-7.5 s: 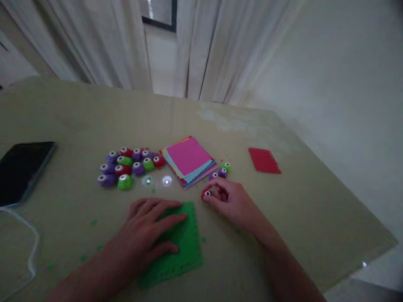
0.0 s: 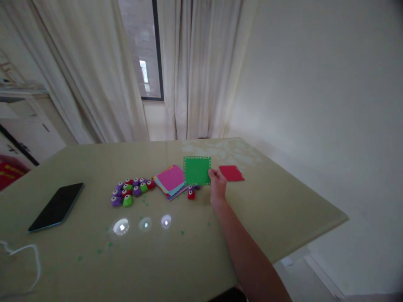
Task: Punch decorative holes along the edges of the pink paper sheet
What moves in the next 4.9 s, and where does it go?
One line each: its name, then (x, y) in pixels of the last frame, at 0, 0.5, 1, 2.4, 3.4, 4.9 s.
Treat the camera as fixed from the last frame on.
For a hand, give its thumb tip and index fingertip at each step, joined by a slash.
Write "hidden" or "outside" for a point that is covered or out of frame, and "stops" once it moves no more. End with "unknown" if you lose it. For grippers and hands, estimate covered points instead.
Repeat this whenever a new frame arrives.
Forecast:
green paper sheet with punched edges: (197, 171) (228, 173) (220, 171) (165, 200) (224, 173) (225, 173)
red paper sheet with punched edges: (231, 173) (233, 168) (234, 163) hidden hidden hidden
pink paper sheet: (171, 178) (171, 178) (171, 178) (171, 178) (171, 178) (156, 191)
right hand: (210, 168)/(207, 170) (231, 169)/(238, 167) (222, 164)/(224, 166) (176, 191)/(180, 197) (228, 166)/(232, 162) (165, 194)/(173, 198)

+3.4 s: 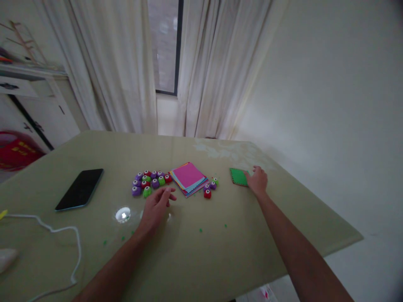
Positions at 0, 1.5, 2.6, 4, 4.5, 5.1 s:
pink paper sheet: (188, 175) (176, 187) (185, 190) (184, 207) (183, 210) (177, 214)
left hand: (173, 186)/(175, 191) (175, 188)/(175, 190) (159, 181)/(159, 185) (153, 195)/(152, 189) (151, 196)/(152, 191) (154, 199)/(156, 192)
right hand: (243, 170)/(246, 166) (189, 191)/(193, 195) (194, 187)/(198, 195) (196, 197)/(191, 198) (196, 198)/(190, 199) (189, 201)/(187, 206)

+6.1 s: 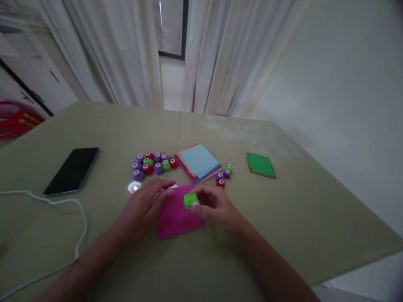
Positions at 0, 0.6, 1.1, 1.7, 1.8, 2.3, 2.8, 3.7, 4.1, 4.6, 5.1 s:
pink paper sheet: (179, 212) (176, 210) (174, 219) (166, 181) (168, 181) (169, 181) (169, 181) (171, 188) (165, 189) (167, 187) (166, 183)
green craft punch: (191, 201) (192, 197) (193, 195) (199, 192) (196, 194) (193, 200) (192, 200) (193, 199) (193, 200) (194, 197) (196, 193)
left hand: (173, 194)/(176, 185) (174, 200)/(170, 188) (173, 204)/(173, 190) (159, 175)/(155, 174) (160, 176)/(156, 176) (160, 176)/(157, 175) (160, 175)/(157, 174) (167, 184)/(161, 166) (164, 185)/(163, 178) (169, 188)/(167, 183) (169, 188)/(166, 178)
right hand: (189, 211)/(189, 202) (187, 207)/(192, 194) (189, 203)/(190, 192) (194, 200)/(196, 189) (193, 203)/(191, 191) (190, 210)/(190, 197) (190, 210)/(189, 196) (190, 203)/(188, 194) (193, 201)/(190, 197) (193, 196)/(193, 195) (196, 186)/(197, 189)

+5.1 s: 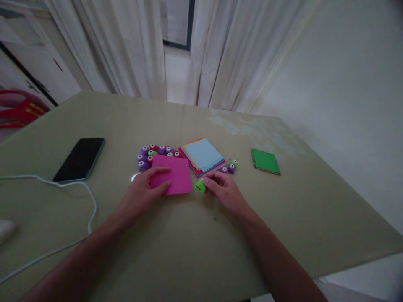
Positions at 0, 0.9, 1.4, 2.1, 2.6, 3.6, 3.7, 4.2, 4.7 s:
pink paper sheet: (171, 175) (171, 170) (171, 172) (163, 164) (168, 167) stops
green craft punch: (201, 186) (203, 182) (176, 212) (203, 180) (202, 180) stops
left hand: (173, 180)/(170, 170) (172, 176)/(169, 165) (172, 176)/(169, 168) (165, 171)/(160, 161) (169, 175)/(164, 164) stops
right hand: (201, 179)/(201, 183) (205, 176)/(201, 177) (186, 198)/(191, 187) (197, 185)/(198, 178) (203, 185)/(202, 175) (194, 190)/(200, 177) (194, 190)/(200, 176) (193, 191)/(202, 178) (193, 192)/(201, 180)

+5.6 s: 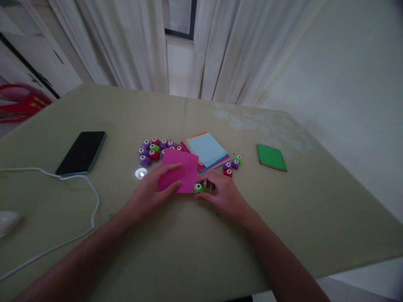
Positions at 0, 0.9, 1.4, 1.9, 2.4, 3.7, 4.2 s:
left hand: (180, 180)/(181, 165) (184, 192)/(189, 179) (185, 191)/(189, 178) (186, 191)/(190, 178) (185, 191)/(190, 178) (184, 194)/(194, 190) (174, 196)/(194, 189)
right hand: (191, 197)/(196, 186) (200, 193)/(197, 185) stops

